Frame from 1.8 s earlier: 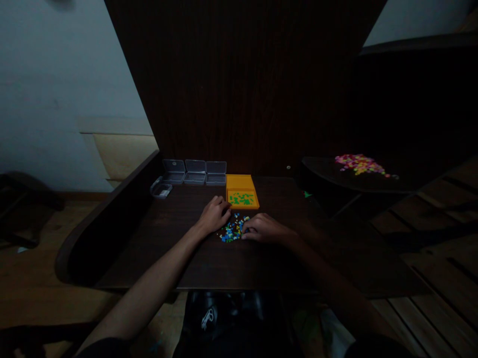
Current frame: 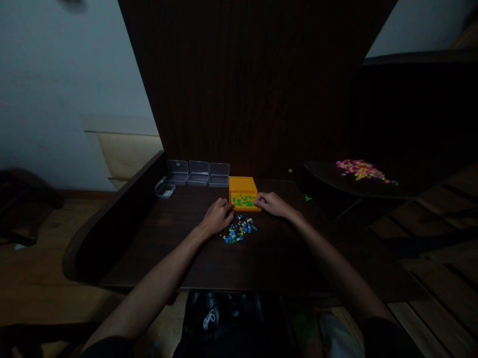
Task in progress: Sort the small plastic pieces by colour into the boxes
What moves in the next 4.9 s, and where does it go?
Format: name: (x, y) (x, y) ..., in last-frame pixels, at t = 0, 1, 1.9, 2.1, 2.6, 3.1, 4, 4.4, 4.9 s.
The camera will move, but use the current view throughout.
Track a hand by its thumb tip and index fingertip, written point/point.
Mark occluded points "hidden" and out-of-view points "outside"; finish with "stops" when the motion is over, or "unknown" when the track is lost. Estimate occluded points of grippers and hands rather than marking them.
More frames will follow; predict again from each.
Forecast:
left hand: (233, 212)/(234, 212) (232, 213)/(233, 211) (231, 213)/(233, 209) (232, 213)/(233, 210) (232, 213)/(233, 209) (232, 213)/(234, 210) (228, 207)/(231, 206) (218, 214)/(222, 216) (217, 225)/(222, 224)
right hand: (255, 202)/(257, 205) (258, 204)/(252, 202) (259, 206)/(253, 205) (258, 206)/(252, 204) (254, 202)/(253, 202) (254, 202)/(253, 204) (257, 203)/(252, 202) (249, 211)/(243, 210) (237, 229)/(232, 229)

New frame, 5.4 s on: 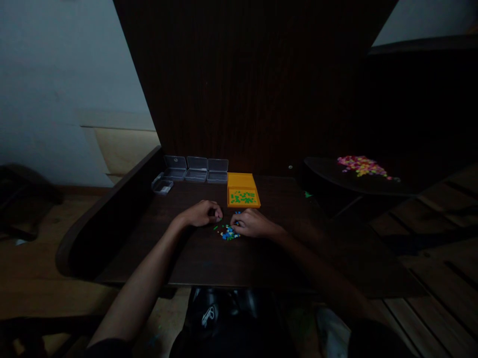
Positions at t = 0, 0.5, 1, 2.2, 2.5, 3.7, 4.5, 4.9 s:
small green plastic piece: (221, 219) (228, 203) (230, 196) hidden hidden hidden hidden hidden
small green plastic piece: hidden hidden (228, 227) (233, 221) (233, 219) (244, 192) hidden hidden
small green plastic piece: hidden hidden hidden (215, 226) (215, 228) (214, 227) (228, 196) (230, 198)
left hand: (219, 221)/(221, 220) (228, 203)/(228, 203) (228, 193)/(229, 193) (216, 207)/(219, 208) (212, 229)/(217, 226) (213, 226)/(214, 226) (231, 197)/(227, 194) (230, 202)/(227, 197)
right hand: (234, 228)/(231, 228) (233, 229)/(230, 228) (231, 230)/(229, 229) (234, 221)/(233, 221) (233, 220)/(234, 220) (246, 191)/(242, 191) (231, 199)/(230, 197) (235, 199)/(232, 199)

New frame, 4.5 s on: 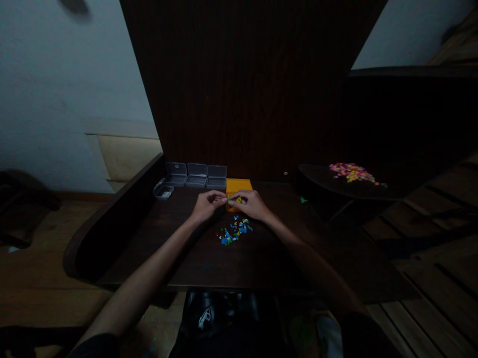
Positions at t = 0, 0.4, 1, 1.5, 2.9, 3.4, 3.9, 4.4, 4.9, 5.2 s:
small green plastic piece: (227, 201) (229, 203) (251, 198) (250, 196) hidden hidden hidden hidden hidden hidden
small green plastic piece: hidden hidden hidden hidden (231, 223) (254, 203) (253, 203) (251, 202) (250, 203) hidden
left hand: (230, 201)/(226, 199) (228, 206)/(226, 202) (224, 230)/(222, 230) (222, 226)/(221, 229) (220, 226)/(221, 228) (219, 222)/(219, 224) stops
right hand: (230, 203)/(229, 202) (233, 204)/(231, 204) (254, 197)/(252, 198) (252, 195)/(249, 196) (234, 225)/(231, 226) (255, 202)/(253, 203) (255, 204)/(253, 205) (253, 203)/(251, 203) stops

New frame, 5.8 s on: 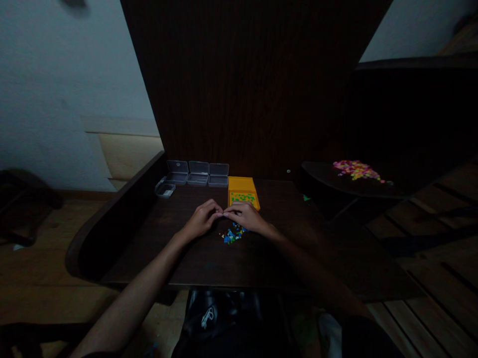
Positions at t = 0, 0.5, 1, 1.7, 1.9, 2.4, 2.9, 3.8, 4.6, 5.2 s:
small green plastic piece: (223, 214) (226, 216) (255, 201) hidden hidden hidden hidden hidden hidden hidden
small green plastic piece: hidden hidden hidden hidden hidden (238, 236) (239, 236) (244, 222) (252, 204) (251, 206)
left hand: (222, 213)/(222, 215) (224, 214)/(222, 216) (225, 213)/(224, 217) (228, 237)/(228, 231) (226, 234)/(228, 232) (228, 245)/(232, 241) (229, 245)/(235, 239) (235, 246)/(235, 241) (236, 240)/(234, 242) (236, 238)/(233, 240)
right hand: (224, 215)/(222, 215) (227, 216)/(226, 217) (257, 201)/(255, 202) (244, 223)/(240, 223) (240, 234)/(235, 235) (244, 236)/(238, 236) (245, 236)/(239, 238) (247, 222)/(244, 224) (252, 204)/(251, 207) (253, 206)/(251, 208)

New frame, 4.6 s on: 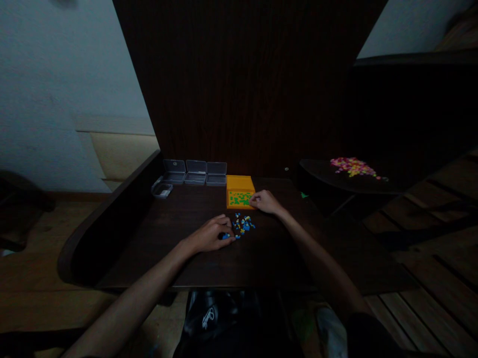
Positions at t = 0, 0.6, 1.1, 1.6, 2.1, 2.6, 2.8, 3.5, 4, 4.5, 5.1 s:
small green plastic piece: hidden hidden hidden (233, 228) (225, 211) (227, 209) (247, 200) (254, 201) hidden hidden hidden
left hand: (235, 240)/(234, 241) (236, 238)/(232, 240) (236, 235)/(233, 238) (234, 227)/(233, 230) (227, 210)/(225, 215) (228, 211)/(225, 216) (226, 207)/(222, 215) (228, 213)/(222, 211) (228, 218)/(220, 207) (229, 222)/(222, 207) (226, 213)/(221, 205)
right hand: (251, 203)/(250, 205) (252, 204)/(249, 207) (250, 202)/(247, 205) (247, 205)/(242, 207) (229, 215)/(226, 211) (232, 210)/(231, 211) (248, 199)/(247, 201) (256, 199)/(254, 201) (233, 215)/(227, 212) (230, 219)/(224, 218) (257, 198)/(255, 200)

